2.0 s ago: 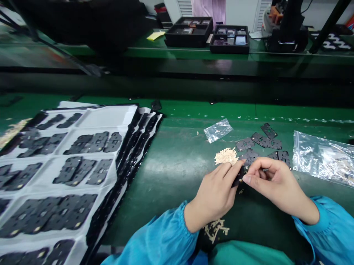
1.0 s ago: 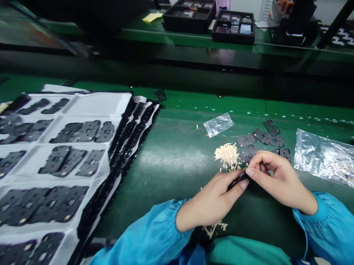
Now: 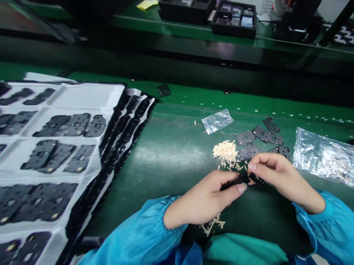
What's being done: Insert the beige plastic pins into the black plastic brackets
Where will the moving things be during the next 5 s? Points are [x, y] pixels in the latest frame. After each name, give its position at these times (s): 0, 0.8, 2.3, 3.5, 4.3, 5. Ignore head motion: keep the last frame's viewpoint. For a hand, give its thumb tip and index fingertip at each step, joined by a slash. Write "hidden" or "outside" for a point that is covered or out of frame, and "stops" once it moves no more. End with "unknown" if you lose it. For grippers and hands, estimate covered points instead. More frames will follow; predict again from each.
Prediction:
black plastic bracket: [237, 181] [247, 178] [249, 175] [235, 191] [235, 187] [246, 174]
left hand: [246, 186]/[242, 201] [237, 188]/[247, 174] [235, 187]/[245, 171] [244, 194]/[235, 209] [243, 189]/[235, 208] [235, 184]/[242, 168]
right hand: [246, 166]/[253, 180] [250, 186]/[253, 186] [252, 187]/[250, 187] [247, 188]/[257, 190] [242, 185]/[253, 187] [250, 179]/[251, 180]

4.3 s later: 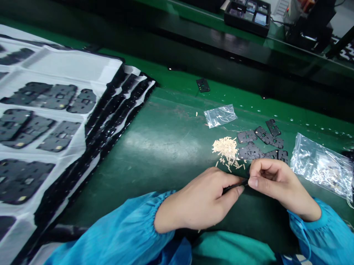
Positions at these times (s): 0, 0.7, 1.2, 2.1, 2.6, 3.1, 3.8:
black plastic bracket: [236, 185] [246, 174] [247, 176] [247, 177] [245, 174] [246, 174] [240, 181]
left hand: [243, 188]/[232, 207] [233, 182]/[241, 167] [238, 186]/[247, 178] [236, 188]/[246, 179] [233, 184]/[241, 169] [235, 184]/[244, 172] [235, 187]/[240, 195]
right hand: [244, 185]/[254, 188] [250, 179]/[251, 180] [253, 184]/[249, 185] [254, 185]/[248, 185] [247, 182]/[249, 181] [253, 184]/[247, 185] [245, 182]/[245, 181]

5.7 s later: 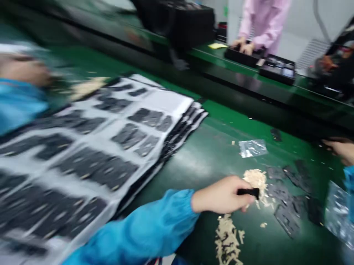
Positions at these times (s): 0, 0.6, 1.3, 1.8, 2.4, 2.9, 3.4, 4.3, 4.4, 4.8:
black plastic bracket: [248, 193] [243, 196] [242, 189] [237, 178] [244, 201] [243, 202] [243, 201] [242, 184] [244, 181] [251, 193]
left hand: [253, 200]/[245, 211] [247, 204]/[237, 211] [244, 195]/[244, 200] [244, 186]/[239, 192] [253, 212]/[242, 216] [253, 209]/[242, 216] [253, 209]/[242, 218] [250, 190]/[250, 182] [248, 185]/[251, 176] [254, 191]/[255, 187]
right hand: [306, 131]/[305, 135] [263, 111]/[268, 110] [260, 119]/[263, 117] [207, 102]/[216, 102] [255, 205]/[252, 200] [255, 197]/[256, 202] [255, 203]/[256, 196] [265, 189]/[266, 191] [269, 189]/[270, 191] [272, 188]/[271, 193]

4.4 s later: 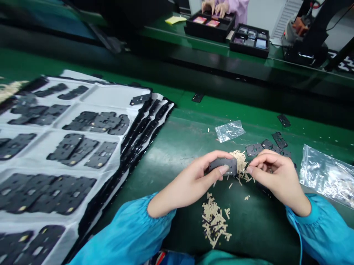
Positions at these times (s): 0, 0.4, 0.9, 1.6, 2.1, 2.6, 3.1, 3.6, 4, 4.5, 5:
black plastic bracket: [223, 166] [232, 176] [230, 176] [231, 177] [230, 177] [231, 179] [232, 181] [231, 179] stops
left hand: [227, 169]/[231, 160] [234, 174]/[237, 169] [233, 174]/[235, 169] [234, 175]/[236, 170] [233, 175]/[236, 169] [234, 177]/[238, 173] [235, 178]/[238, 173] [234, 176]/[237, 171] stops
right hand: [249, 168]/[249, 170] [252, 167]/[251, 171] [250, 170]/[249, 174] [249, 171]/[249, 176] [249, 172]/[248, 178] [249, 173]/[247, 178] [246, 176]/[246, 180] [249, 179]/[248, 175] [249, 179]/[247, 171] [251, 171]/[250, 177] [249, 173]/[250, 177]

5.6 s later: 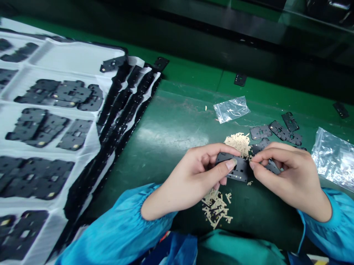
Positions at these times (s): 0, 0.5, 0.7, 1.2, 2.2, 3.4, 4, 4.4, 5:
black plastic bracket: [232, 166] [233, 168] [234, 168] [234, 168] [236, 168] [236, 161] [237, 161] [240, 165] [237, 179]
left hand: [237, 164]/[241, 158] [237, 166]/[241, 159] [237, 166]/[242, 159] [238, 166]/[242, 160] [236, 169]/[242, 160] [230, 160]/[235, 151] [232, 162]/[236, 151] [234, 166]/[240, 165] [244, 167]/[249, 173]
right hand: [258, 162]/[253, 167] [258, 161]/[253, 167] [258, 163]/[253, 168] [258, 163]/[254, 168] [249, 165]/[253, 164] [252, 158]/[249, 166] [252, 159]/[249, 162] [246, 158]/[258, 168] [252, 176]/[244, 175]

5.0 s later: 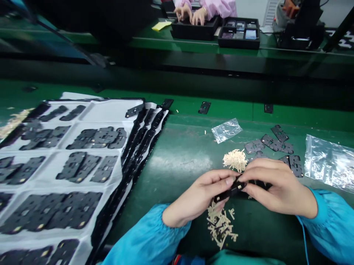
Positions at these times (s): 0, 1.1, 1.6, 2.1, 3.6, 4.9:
black plastic bracket: [230, 190] [227, 183] [228, 180] [227, 179] [265, 103] [265, 103]
black plastic bracket: [205, 107] [205, 107] [205, 107] [205, 107] [262, 144] [273, 152]
left hand: [238, 179]/[245, 185] [234, 175]/[242, 176] [238, 180]/[233, 203] [233, 175]/[234, 191] [223, 161]/[225, 160] [243, 167]/[241, 159]
right hand: [245, 186]/[238, 186] [243, 177]/[239, 172] [244, 175]/[240, 168] [242, 177]/[236, 164] [261, 148]/[275, 147] [274, 157]/[273, 148]

